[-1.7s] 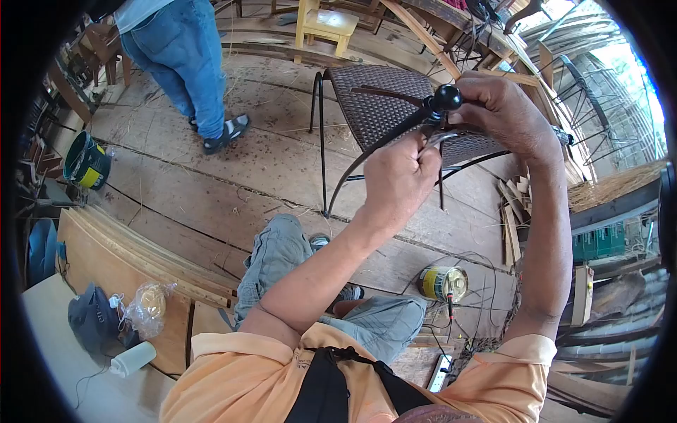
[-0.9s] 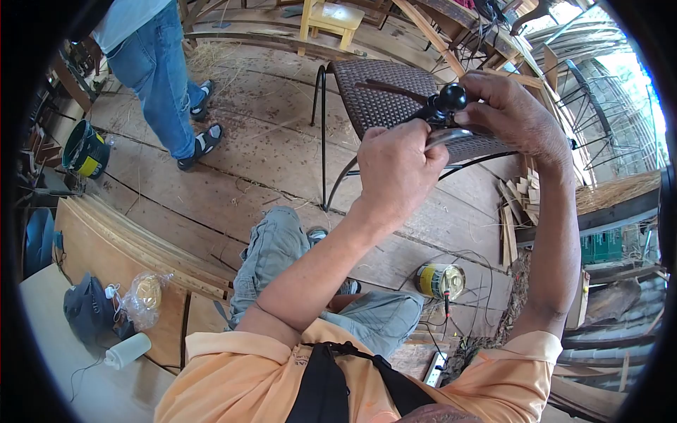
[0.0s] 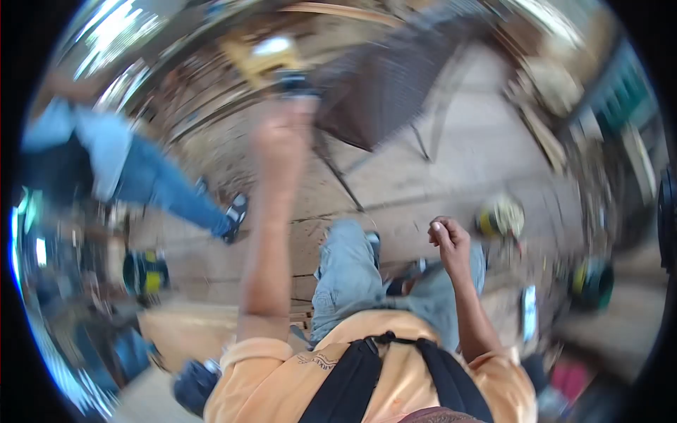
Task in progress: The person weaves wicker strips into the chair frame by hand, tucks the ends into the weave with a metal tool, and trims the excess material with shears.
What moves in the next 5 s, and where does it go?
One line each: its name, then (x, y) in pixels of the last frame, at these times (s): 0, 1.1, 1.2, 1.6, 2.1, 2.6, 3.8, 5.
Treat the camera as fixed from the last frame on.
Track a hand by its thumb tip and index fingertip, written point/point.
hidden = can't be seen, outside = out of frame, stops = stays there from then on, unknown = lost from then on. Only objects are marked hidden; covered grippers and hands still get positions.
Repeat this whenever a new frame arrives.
brown wicker chair with black metal frame: (376, 90) (533, 164) (535, 152) (535, 152) (535, 152) (525, 144) (494, 118) (479, 140)
curved metal weaving tool with dark handle: hidden hidden (517, 116) (552, 94) (569, 102) (554, 115) (556, 124) (574, 129)
metal shears with yellowish handles: hidden (481, 376) (489, 366) (489, 360) (488, 275) (524, 220) (512, 206) (523, 216)
left hand: (306, 103)/(298, 108) (536, 91)/(533, 85) (545, 81)/(545, 80) (569, 118)/(543, 105) (578, 127)/(571, 110) (551, 136)/(562, 133) (558, 151)/(559, 137) (551, 138)/(566, 133)
right hand: (437, 221)/(430, 227) (475, 373)/(482, 371) (478, 369)/(482, 369) (481, 369)/(489, 363) (478, 289)/(474, 279) (511, 240)/(520, 218) (494, 226)/(508, 208) (509, 216)/(505, 221)

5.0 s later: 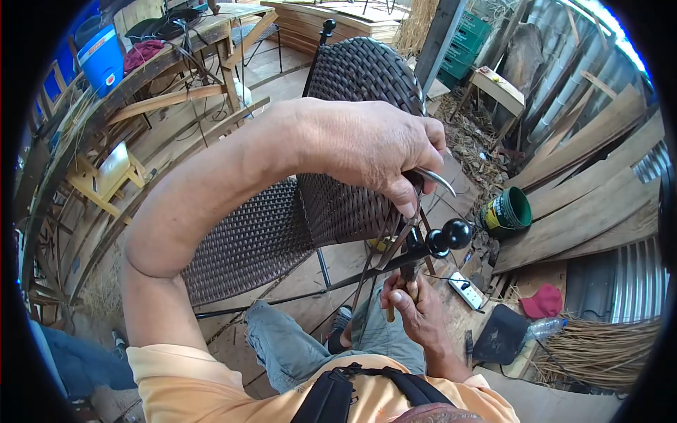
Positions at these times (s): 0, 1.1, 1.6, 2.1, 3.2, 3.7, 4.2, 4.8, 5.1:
brown wicker chair with black metal frame: (328, 201) (310, 194) stops
curved metal weaving tool with dark handle: (432, 177) (401, 264) (384, 258) (370, 260) hidden hidden (390, 276) (376, 287) (381, 312)
metal shears with yellowish handles: (407, 277) (397, 293) (398, 289) (404, 280) (400, 274) (404, 258) (410, 243) hidden hidden
left hand: (406, 208)/(423, 184) (409, 271)/(391, 249) (392, 268)/(374, 269) (396, 268)/(395, 254) (392, 239)/(398, 242) (393, 287)/(380, 257) (389, 284)/(392, 272) (391, 279)/(377, 273) (405, 289)/(384, 276)
right hand: (392, 289)/(391, 288) (379, 295)/(379, 287) (381, 293)/(380, 287) (389, 285)/(387, 285) (379, 278)/(380, 270) (382, 273)/(383, 267) (383, 277)/(381, 276) (382, 275)/(380, 272) (381, 278)/(378, 268)

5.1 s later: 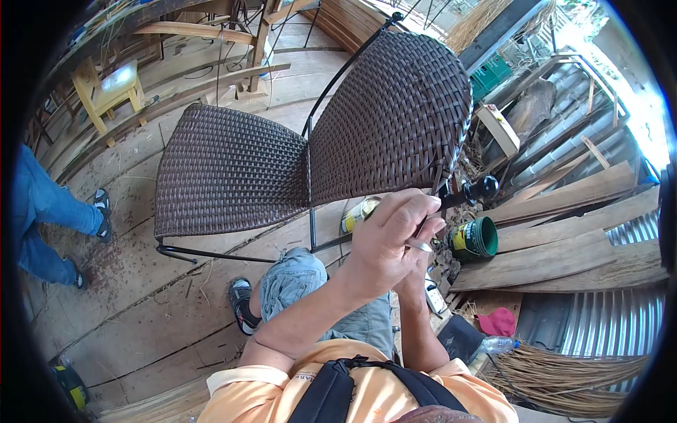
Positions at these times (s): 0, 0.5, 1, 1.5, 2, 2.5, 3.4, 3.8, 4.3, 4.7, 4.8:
brown wicker chair with black metal frame: (320, 157) (320, 157) (320, 157) (320, 157) (335, 146) (340, 143) (359, 134) (382, 97) (353, 117) (322, 159) (322, 159)
curved metal weaving tool with dark handle: (417, 244) (424, 215) (450, 219) (383, 267) (432, 172) (444, 169) (412, 139) (449, 152) (453, 151) (405, 218) (414, 219)
metal shears with yellowish handles: hidden hidden hidden (414, 239) (417, 232) (428, 231) (428, 241) (423, 241) (422, 240) (419, 240) (417, 244)
left hand: (438, 228)/(435, 205) (429, 212)/(429, 184) (449, 229)/(457, 208) (388, 242)/(387, 224) (419, 164)/(453, 159) (432, 160)/(459, 161) (413, 148)/(428, 139) (455, 171)/(466, 158) (453, 172)/(458, 160) (407, 197)/(423, 173) (411, 201)/(431, 184)
right hand: (398, 230)/(393, 223) (397, 233)/(389, 231) (397, 235)/(392, 241) (401, 237)/(395, 230) (404, 237)/(398, 239) (413, 240)/(411, 251) (414, 247)/(411, 256) (408, 249)/(405, 253) (406, 247)/(403, 249) stops

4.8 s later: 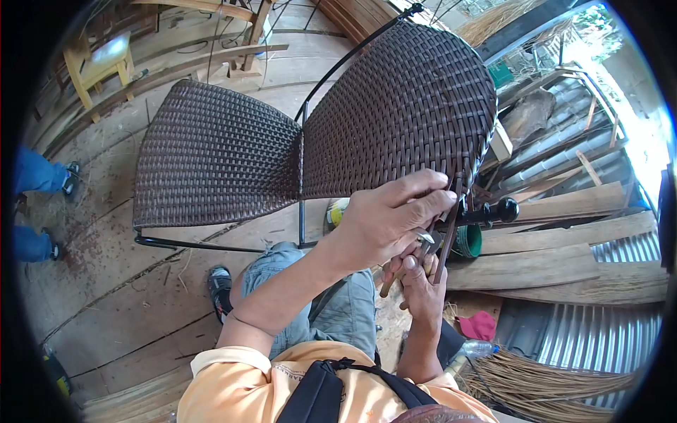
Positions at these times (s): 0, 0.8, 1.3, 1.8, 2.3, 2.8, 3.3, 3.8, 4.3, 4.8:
curved metal weaving tool with dark handle: (423, 236) (421, 247) (438, 260) (440, 266) (439, 268) (420, 255) (424, 228) (414, 236) (404, 245) (434, 275)
metal shears with yellowish handles: (418, 257) (425, 270) (433, 273) hidden hidden hidden hidden hidden hidden hidden
left hand: (420, 213)/(448, 200) (432, 234)/(443, 208) (431, 249)/(447, 219) (436, 253)/(448, 222) (440, 251)/(451, 219) (432, 230)/(443, 210) (441, 216)/(464, 205) (420, 139)/(426, 154) (433, 231)/(441, 221) (458, 254)/(468, 241)
right hand: (409, 255)/(403, 258) (416, 261)/(414, 257) (421, 255)/(415, 260) (388, 298)/(390, 296) (372, 349)/(378, 353) stops

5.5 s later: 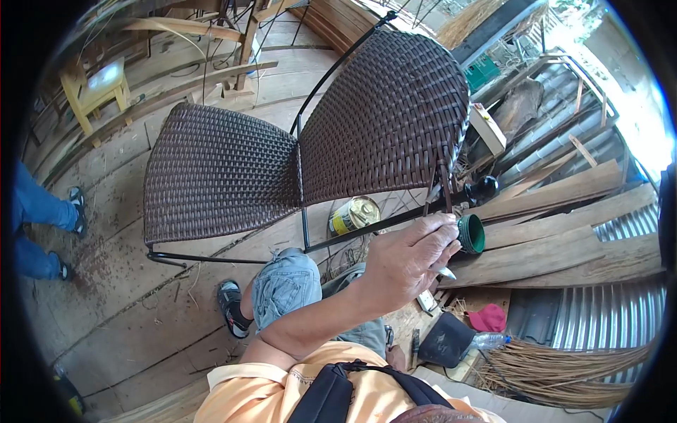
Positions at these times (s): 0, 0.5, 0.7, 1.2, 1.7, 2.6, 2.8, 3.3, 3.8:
curved metal weaving tool with dark handle: (444, 272) (435, 285) (426, 288) (380, 247) (383, 259) (361, 324) (354, 349) (342, 300) (337, 258)
left hand: (444, 246)/(456, 230) (451, 254)/(462, 241) (443, 251)/(452, 237) (385, 198)/(369, 188) (397, 216)/(371, 206) (353, 277)/(348, 281) (353, 315)/(354, 319) (333, 264)/(345, 270) (325, 230)/(332, 237)
right hand: (383, 347)/(390, 351) (384, 347)/(392, 351) (385, 347)/(392, 351) (389, 346)/(392, 350) (385, 346)/(388, 348) (387, 344)/(390, 347) (388, 344)/(390, 347) (449, 297)/(450, 294) (407, 51)/(399, 40)

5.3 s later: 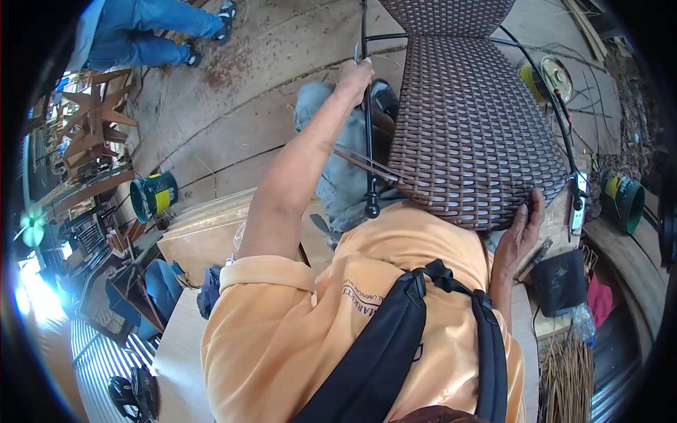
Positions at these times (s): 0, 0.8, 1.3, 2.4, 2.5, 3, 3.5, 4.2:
brown wicker chair with black metal frame: (460, 100) (463, 115) (469, 94) (458, 93) (458, 94) (453, 89) (442, 85) (451, 91)
curved metal weaving tool with dark handle: (358, 58) (320, 178) (340, 142) (354, 129) (355, 128) (345, 136) (356, 120) (361, 120)
left hand: (369, 58)/(370, 72) (306, 151)/(323, 151) (363, 145)/(368, 136) (372, 138)/(377, 136) (373, 138)/(377, 139) (364, 141)/(373, 134) (366, 133)/(373, 131) (369, 127)/(371, 131)
right hand: (525, 208)/(534, 192) (528, 218)/(534, 198) (561, 203)/(565, 181) (458, 167)/(457, 151) (433, 174)/(432, 155) (415, 175)/(414, 151) stops

